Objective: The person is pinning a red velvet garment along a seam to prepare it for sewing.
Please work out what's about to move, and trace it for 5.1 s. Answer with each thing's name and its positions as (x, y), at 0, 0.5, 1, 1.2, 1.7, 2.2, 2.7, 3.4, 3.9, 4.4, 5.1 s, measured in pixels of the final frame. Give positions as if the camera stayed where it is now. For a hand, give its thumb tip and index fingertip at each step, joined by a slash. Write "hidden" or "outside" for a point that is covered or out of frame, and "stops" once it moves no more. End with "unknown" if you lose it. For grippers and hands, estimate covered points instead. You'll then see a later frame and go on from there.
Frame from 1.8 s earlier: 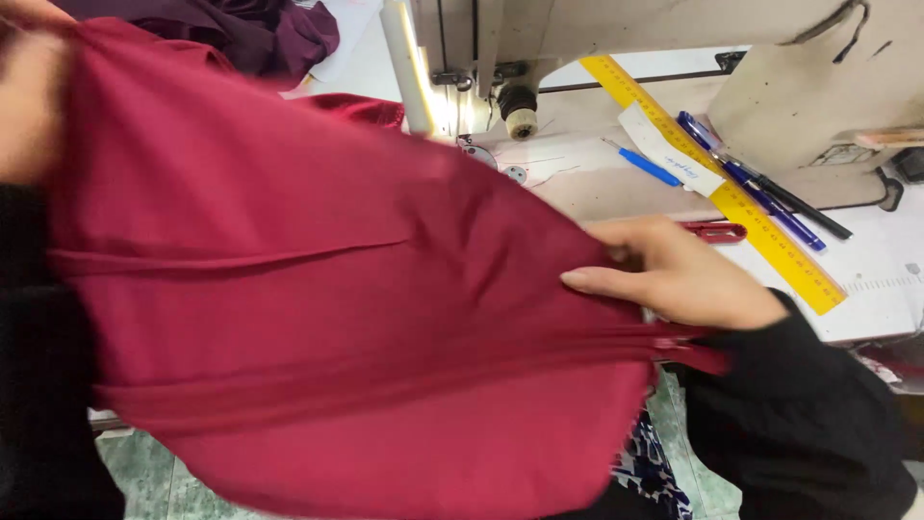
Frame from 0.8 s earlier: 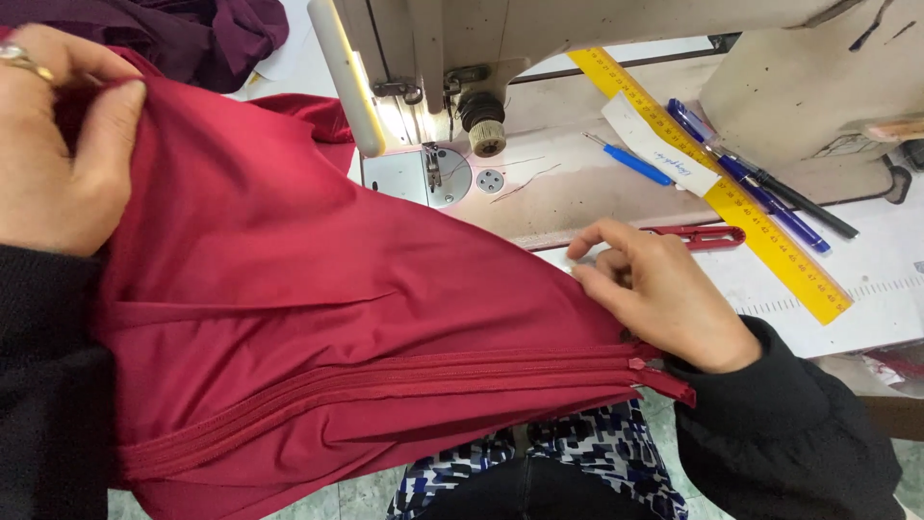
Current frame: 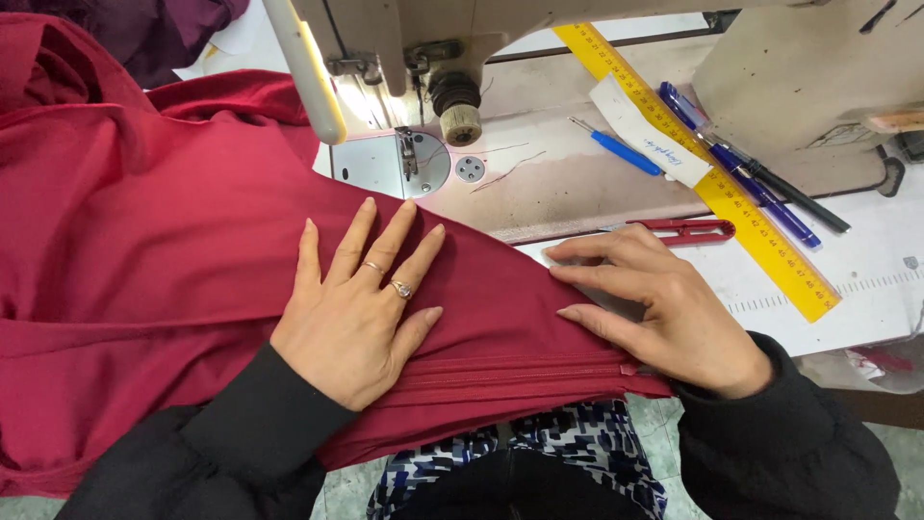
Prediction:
red velvet garment with zipper: (245, 274) (252, 276) (300, 253) (290, 254) (269, 289) (262, 290) (264, 293) (270, 291) (271, 292) (272, 294) (286, 291)
small white chalk piece: hidden hidden (668, 180) (668, 180) (658, 177) (542, 263) (519, 278) (503, 270) (499, 272) (498, 274) (550, 287)
white paper strip with handwriting: (647, 134) (647, 134) (647, 134) (637, 123) (630, 125) stops
left hand: (438, 313)/(439, 230) (430, 321)/(446, 233) (414, 321)/(436, 234) (408, 314)/(435, 235) (413, 307)/(436, 234) (416, 302)/(439, 234) (425, 303)/(446, 249) (436, 333)/(480, 285) (440, 331)/(481, 285) (440, 329)/(479, 285) (458, 345)/(504, 293)
right hand: (566, 315)/(546, 271) (576, 308)/(559, 279) (702, 199)/(694, 207) (698, 172)/(679, 161) (667, 182)/(674, 177) (552, 269)/(542, 259) (529, 280)/(512, 275) (509, 266)/(518, 280) (507, 269)/(518, 282) (506, 273)/(519, 284) (555, 289)/(561, 299)

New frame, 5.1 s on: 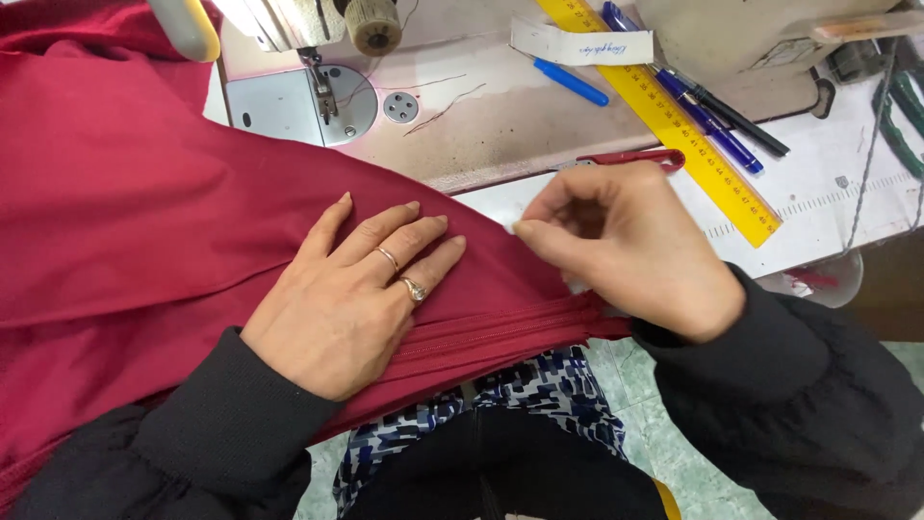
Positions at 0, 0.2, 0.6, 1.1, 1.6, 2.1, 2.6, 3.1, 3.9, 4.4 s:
red velvet garment with zipper: (195, 260) (193, 259) (194, 259) (201, 258) (218, 251) (218, 252) (220, 255) (229, 254) (224, 261) (243, 260)
small white chalk piece: (511, 228) (481, 225) (472, 227) (477, 232) (557, 220) (495, 240) (502, 246) (539, 243) (506, 250) (562, 248)
left hand: (415, 305)/(461, 241) (432, 312)/(470, 252) (431, 313)/(469, 253) (432, 315)/(468, 251) (434, 315)/(470, 252) (439, 322)/(481, 260) (438, 322)/(479, 261) (446, 330)/(480, 254) (468, 334)/(500, 267) (470, 333)/(502, 265)
right hand: (516, 231)/(523, 241) (491, 224)/(496, 241) (480, 225)/(487, 240) (494, 236)/(494, 247) (555, 223)/(559, 233) (505, 241)/(513, 253) (523, 253)/(521, 260) (546, 245)/(551, 258) (524, 256)/(527, 262) (568, 256)/(568, 263)

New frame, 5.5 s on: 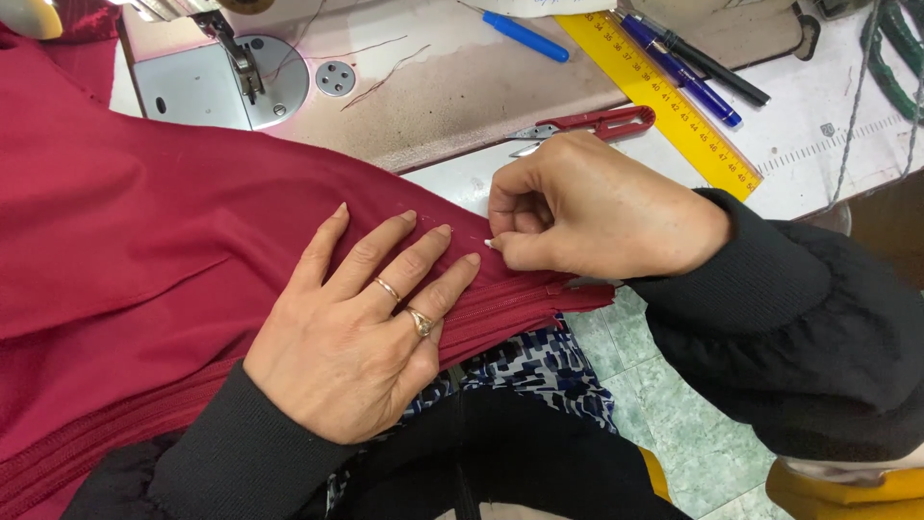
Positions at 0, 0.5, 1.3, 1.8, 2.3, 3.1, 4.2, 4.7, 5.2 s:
red velvet garment with zipper: (166, 267) (181, 268) (179, 269) (183, 268) (179, 269) (67, 282) (77, 277) (86, 275) (84, 271)
small white chalk piece: (489, 243) (529, 235) (503, 244) (527, 237) (517, 246) (457, 158) (381, 198) (382, 202) (409, 191)
left hand: (436, 331)/(477, 260) (448, 345)/(493, 269) (462, 334)/(498, 257) (461, 330)/(496, 257) (464, 333)/(503, 258) (366, 324)/(369, 264) (393, 285)/(380, 216) stops
right hand: (510, 247)/(516, 252) (537, 240)/(546, 248) (522, 248)/(528, 255) (543, 244)/(552, 252) (537, 249)/(544, 256) (465, 169)/(473, 159) (381, 193)/(384, 190) (387, 192)/(385, 192) (416, 186)/(427, 197)

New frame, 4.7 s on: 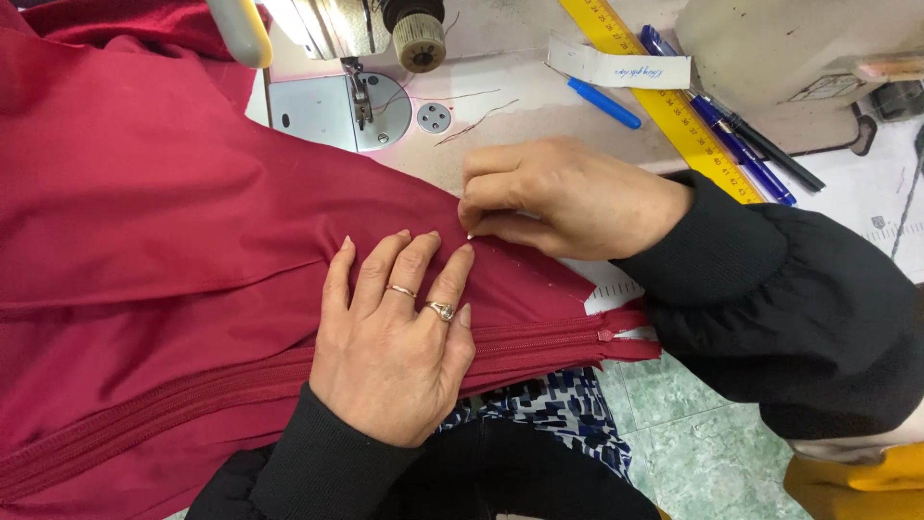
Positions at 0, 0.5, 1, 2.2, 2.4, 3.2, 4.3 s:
red velvet garment with zipper: (224, 263) (223, 259) (225, 260) (233, 263) (236, 264) (223, 265) (208, 276)
small white chalk piece: (469, 235) (494, 230) (481, 230) (478, 234) (486, 239) (506, 241) (541, 306)
left hand: (467, 308)/(467, 250) (468, 310)/(467, 248) (471, 310)/(471, 244) (469, 310)/(476, 239) (469, 310)/(476, 242) (470, 318)/(475, 252) (438, 386)/(442, 330)
right hand: (475, 228)/(474, 227) (501, 226)/(509, 237) (492, 227)/(493, 237) (489, 232)/(491, 243) (499, 234)/(498, 246) (514, 238)/(520, 250) (541, 307)/(547, 318)

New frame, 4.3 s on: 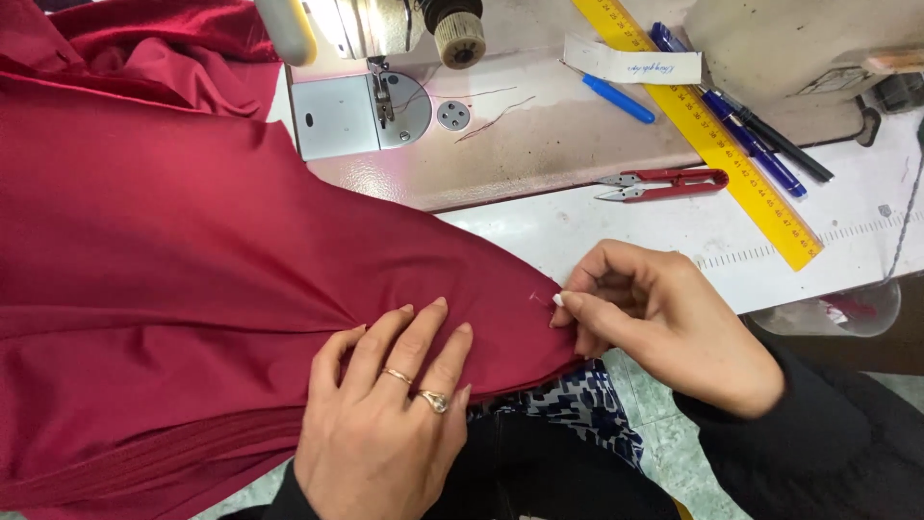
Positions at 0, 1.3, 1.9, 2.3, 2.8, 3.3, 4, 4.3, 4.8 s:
red velvet garment with zipper: (238, 274) (242, 276) (308, 267) (316, 249) (297, 281) (177, 249) (183, 219) stops
small white chalk piece: (559, 299) (531, 318) (536, 298) (524, 251) (517, 264) (498, 216) (432, 144) (413, 143) (384, 153)
left hand: (461, 378)/(465, 323) (433, 275)/(446, 220) (304, 162)/(259, 93) (310, 131)/(277, 70) (324, 176)/(312, 168) (352, 215)/(358, 183) (347, 181)/(363, 128) stops
right hand: (559, 300)/(565, 311) (530, 323)/(540, 330) (540, 302)/(552, 311) (529, 259)/(527, 246) (522, 271)/(513, 268) (501, 220)/(491, 200) (442, 144)/(453, 156) (421, 141)/(432, 146) (394, 149)/(401, 163)

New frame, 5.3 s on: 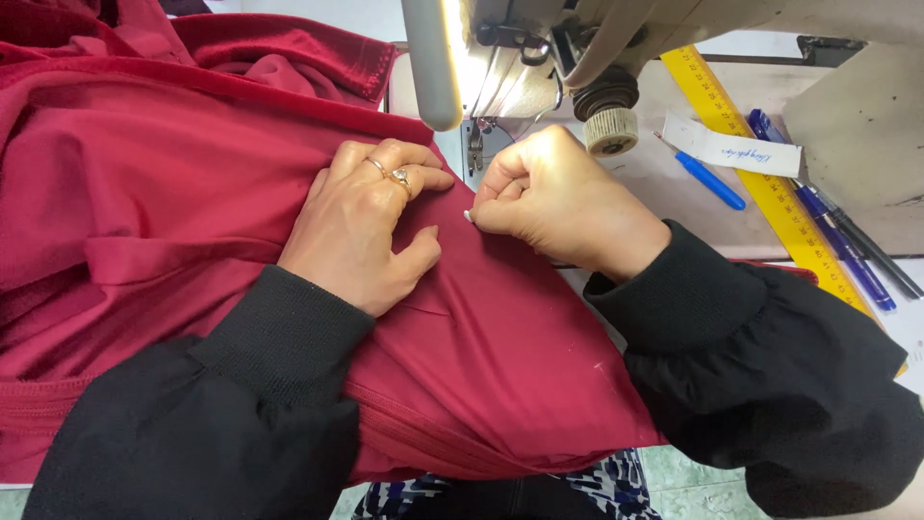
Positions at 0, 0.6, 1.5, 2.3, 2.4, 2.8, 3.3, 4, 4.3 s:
red velvet garment with zipper: (267, 248) (271, 246) (264, 250) (256, 240) (257, 241) (256, 239) (251, 233) stops
small white chalk piece: (468, 215) (488, 223) (512, 232) (494, 232) (493, 233) (496, 237) (534, 232) (509, 236) (512, 229)
left hand: (427, 232)/(445, 182) (431, 230)/(442, 196) (419, 229)/(438, 194) (409, 215)/(431, 182) (408, 216)/(431, 182) (405, 216)/(430, 184) (394, 208)/(422, 176) stops
right hand: (488, 217)/(486, 228) (492, 219)/(502, 227) (530, 235)/(528, 244) (506, 234)/(508, 238) (503, 236)/(507, 238) (513, 239)/(515, 245) (538, 231)/(552, 245) (525, 239)/(523, 249) (529, 230)/(525, 238)

